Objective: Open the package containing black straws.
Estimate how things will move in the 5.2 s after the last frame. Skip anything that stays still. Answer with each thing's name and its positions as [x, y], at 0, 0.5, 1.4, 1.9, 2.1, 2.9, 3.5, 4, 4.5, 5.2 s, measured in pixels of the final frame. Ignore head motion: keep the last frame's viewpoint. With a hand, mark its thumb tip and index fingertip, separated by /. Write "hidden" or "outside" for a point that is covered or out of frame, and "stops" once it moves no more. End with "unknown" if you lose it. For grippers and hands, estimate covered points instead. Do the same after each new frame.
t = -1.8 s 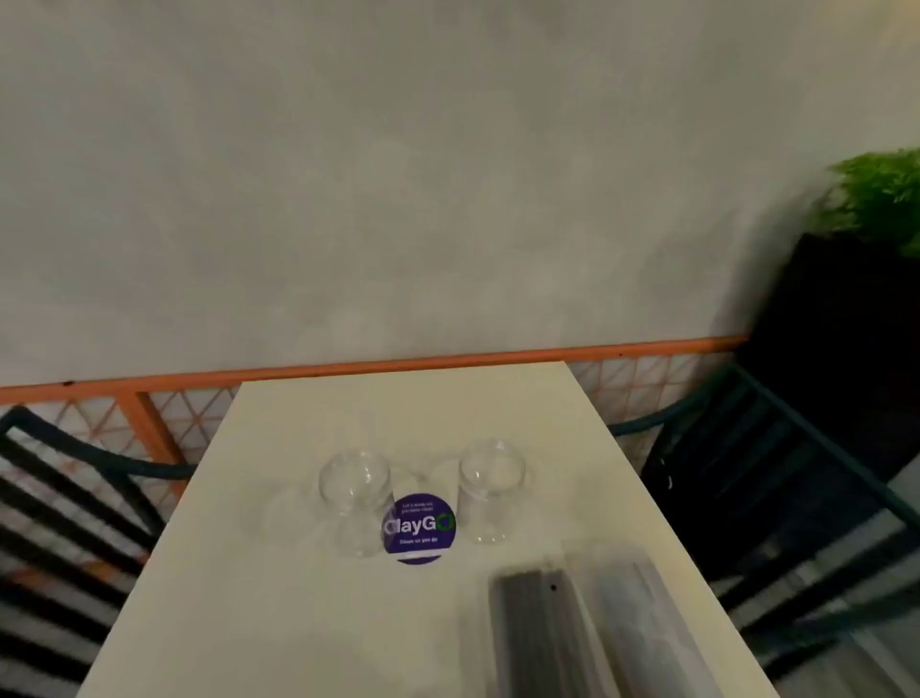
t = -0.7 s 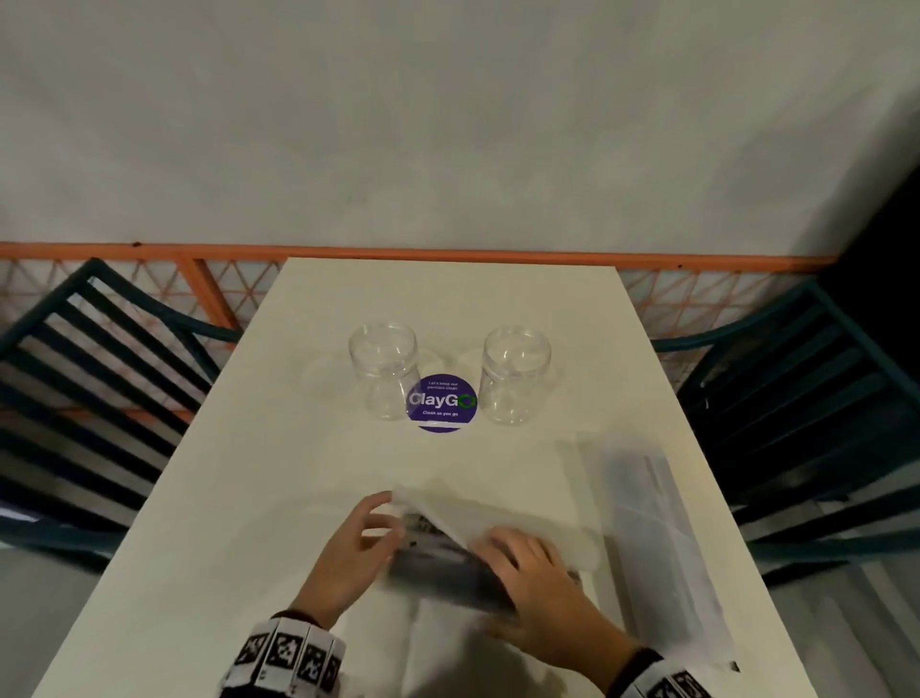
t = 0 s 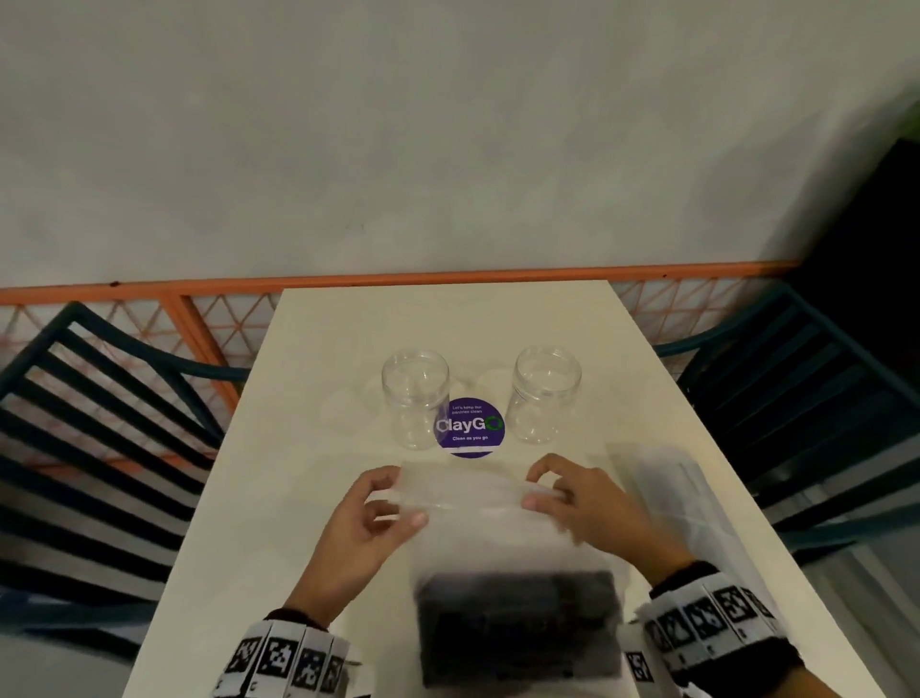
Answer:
translucent printed plastic bag: [506, 573] [489, 579] [423, 522] [464, 538] [485, 542] [488, 534] [477, 527] [481, 505] stops
bundle of black straws: [517, 628] [496, 617] [492, 571] [479, 576] [477, 587] [484, 578] [476, 567] [482, 539] stops
left hand: [422, 515]/[408, 472] [428, 486]/[417, 486] [560, 465]/[561, 450] [508, 460]/[500, 466] [429, 450]/[424, 455] [413, 467]/[416, 444] [429, 478]/[405, 475] [436, 446]/[431, 433] [429, 490]/[417, 460] [425, 459]/[446, 458]
right hand: [517, 498]/[527, 491] [473, 520]/[471, 490] [552, 469]/[551, 461] [568, 464]/[569, 466] [610, 450]/[607, 454] [603, 461]/[604, 464] [571, 431]/[565, 429] [560, 455]/[569, 447] [573, 425]/[556, 428] [578, 452]/[560, 443]

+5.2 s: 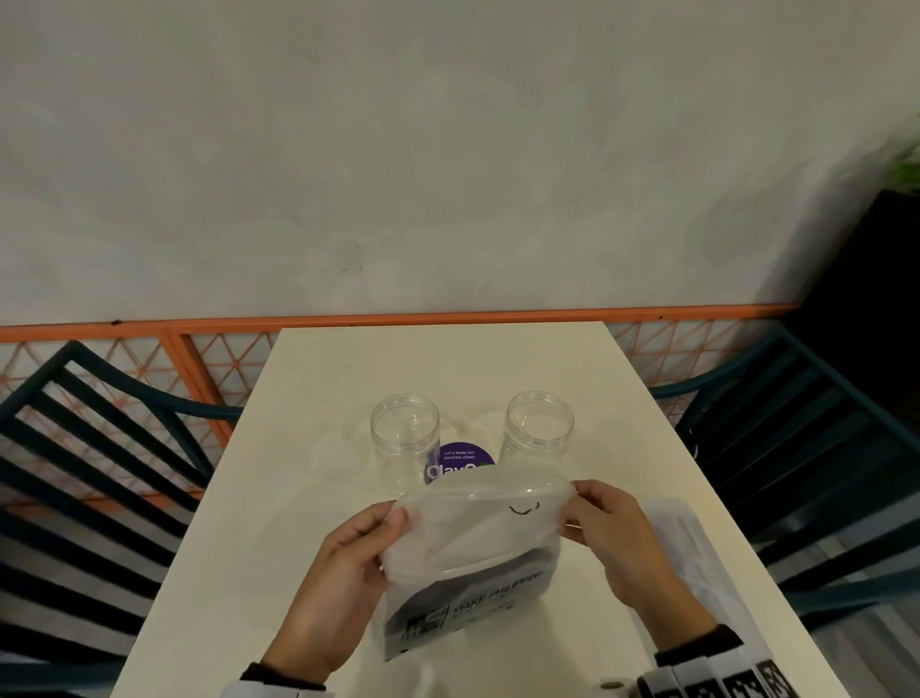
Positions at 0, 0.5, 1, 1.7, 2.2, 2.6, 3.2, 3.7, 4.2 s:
translucent printed plastic bag: [471, 558] [476, 532] [468, 547] [459, 567] [458, 566] [454, 569] [448, 569] [461, 571] [456, 572]
bundle of black straws: [469, 599] [466, 589] [475, 602] [454, 603] [458, 603] [453, 629] [458, 562] stops
left hand: [404, 520]/[426, 517] [421, 512]/[432, 554] [384, 510]/[394, 510] [363, 499]/[408, 529] [404, 576]/[385, 538] [376, 541]/[398, 554] [382, 547]/[386, 524] [390, 589]/[379, 531] [376, 572]/[353, 604]
right hand: [567, 509]/[548, 499] [526, 493]/[528, 489] [542, 510]/[521, 511] [548, 521]/[551, 499] [558, 512]/[554, 515] [532, 526]/[522, 531] [509, 548]/[504, 535] [551, 538]/[550, 527] [546, 521]/[548, 524]

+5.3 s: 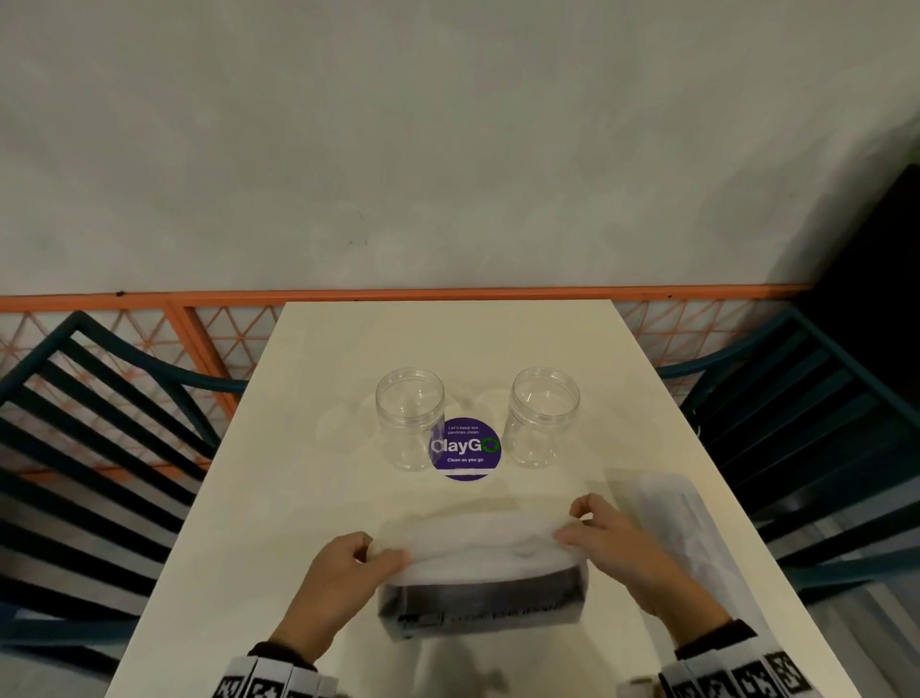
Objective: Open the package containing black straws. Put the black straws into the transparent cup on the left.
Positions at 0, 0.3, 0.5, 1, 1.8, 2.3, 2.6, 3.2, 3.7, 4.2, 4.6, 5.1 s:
translucent printed plastic bag: [480, 573] [475, 560] [475, 558] [462, 547] [477, 568] [470, 570] [465, 567] [457, 567] [450, 558] [476, 552] [475, 564] [471, 566]
bundle of black straws: [482, 599] [475, 583] [475, 547] [462, 538] [477, 576] [470, 576] [468, 554] [457, 546] [459, 533] [466, 553] [464, 568] [467, 569]
left hand: [408, 550]/[376, 573] [382, 555]/[394, 557] [389, 547]/[421, 542] [375, 534]/[377, 516] [372, 536]/[379, 532] [393, 545]/[382, 523] [372, 543]/[413, 542] [390, 554]/[421, 506] [440, 518]/[451, 483] [403, 518]/[419, 507] [393, 511]/[401, 520] [401, 529]/[399, 528]
right hand: [557, 527]/[566, 523] [572, 513]/[582, 518] [542, 527]/[556, 511] [551, 521]/[545, 533] [576, 544]/[593, 540] [558, 529]/[535, 541] [536, 564]/[518, 526] [514, 559]/[496, 518] [426, 546]/[429, 496] [495, 533]/[490, 496] [474, 552]/[483, 481] [493, 549]/[480, 501]

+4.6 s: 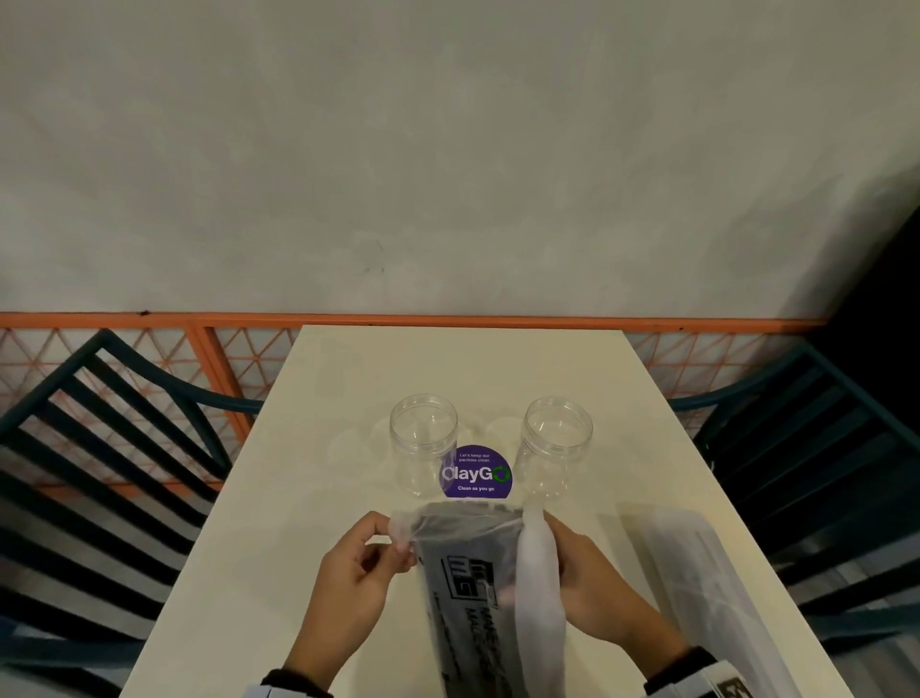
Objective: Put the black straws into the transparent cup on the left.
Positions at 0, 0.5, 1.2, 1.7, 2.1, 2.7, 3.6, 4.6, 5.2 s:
translucent printed plastic bag: [489, 597] [485, 599] [485, 594] [485, 586] [486, 590] [475, 574] [468, 611] [468, 625] [473, 600]
bundle of black straws: [479, 602] [480, 602] [495, 588] [514, 577] [524, 580] [518, 568] [493, 553] [474, 549] [468, 526]
left hand: [407, 540]/[415, 549] [414, 558]/[413, 557] [425, 548]/[426, 547] [432, 559]/[434, 524] [438, 535]/[444, 536] [450, 542]/[435, 546] [409, 523]/[423, 521] [402, 533]/[419, 547] [444, 574]/[431, 525]
right hand: [489, 585]/[499, 511] [506, 582]/[495, 532] [497, 576]/[504, 523] [505, 570]/[520, 525] [507, 571]/[516, 546] [495, 571]/[500, 507] [475, 584]/[490, 518] [517, 641]/[514, 544] [516, 565]/[532, 559]

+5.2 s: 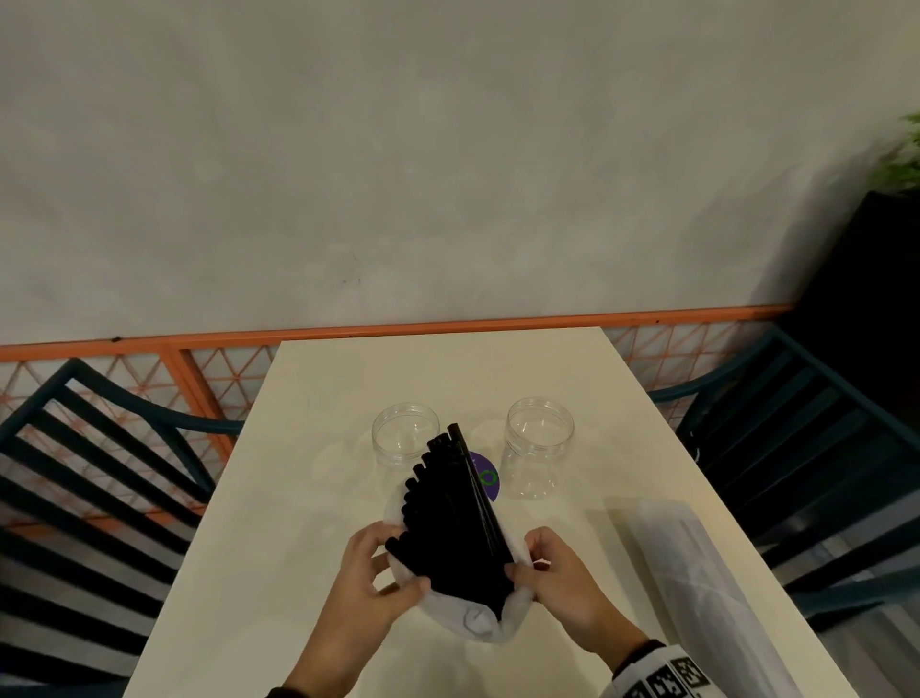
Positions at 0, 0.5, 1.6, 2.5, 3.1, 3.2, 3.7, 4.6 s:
translucent printed plastic bag: [463, 607] [454, 597] [455, 573] [481, 614] [487, 600] [489, 601] [497, 610] [510, 425]
bundle of black straws: [454, 533] [454, 522] [453, 499] [471, 553] [483, 526] [489, 524] [464, 510] [459, 426]
left hand: [431, 584]/[415, 535] [444, 573]/[428, 556] [468, 586]/[482, 583] [523, 554]/[434, 422] [494, 497]/[470, 462] [487, 499]/[473, 463] [505, 511]/[508, 494] [419, 407]/[397, 364]
right hand: [505, 568]/[520, 561] [486, 591]/[470, 536] [475, 604]/[475, 537] [504, 566]/[487, 576] [505, 574]/[499, 585] [501, 573]/[490, 574] [502, 575]/[493, 572] [523, 439]/[513, 415]

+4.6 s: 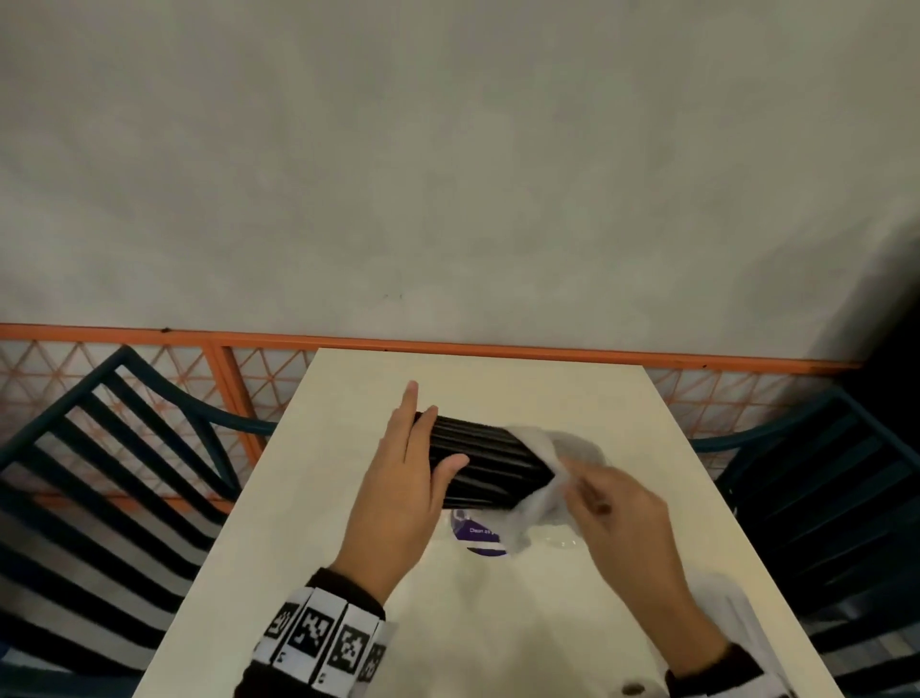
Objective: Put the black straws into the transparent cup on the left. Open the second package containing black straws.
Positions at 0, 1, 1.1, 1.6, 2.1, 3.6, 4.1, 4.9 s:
translucent printed plastic bag: [553, 475] [485, 349] [483, 349] [447, 378] [518, 296] [419, 689] [358, 688] [355, 678]
bundle of black straws: [496, 466] [463, 416] [461, 417] [442, 444] [443, 458] stops
left hand: [464, 451]/[442, 398] [474, 464]/[413, 426] [472, 462]/[415, 429] [470, 469]/[414, 428] [472, 488]/[406, 424] [326, 687]/[327, 671] outside outside
right hand: [567, 492]/[557, 465] [466, 398]/[462, 387] [463, 399]/[459, 392] [452, 454]/[434, 443] [533, 353]/[500, 311] outside [486, 686]/[501, 694] outside

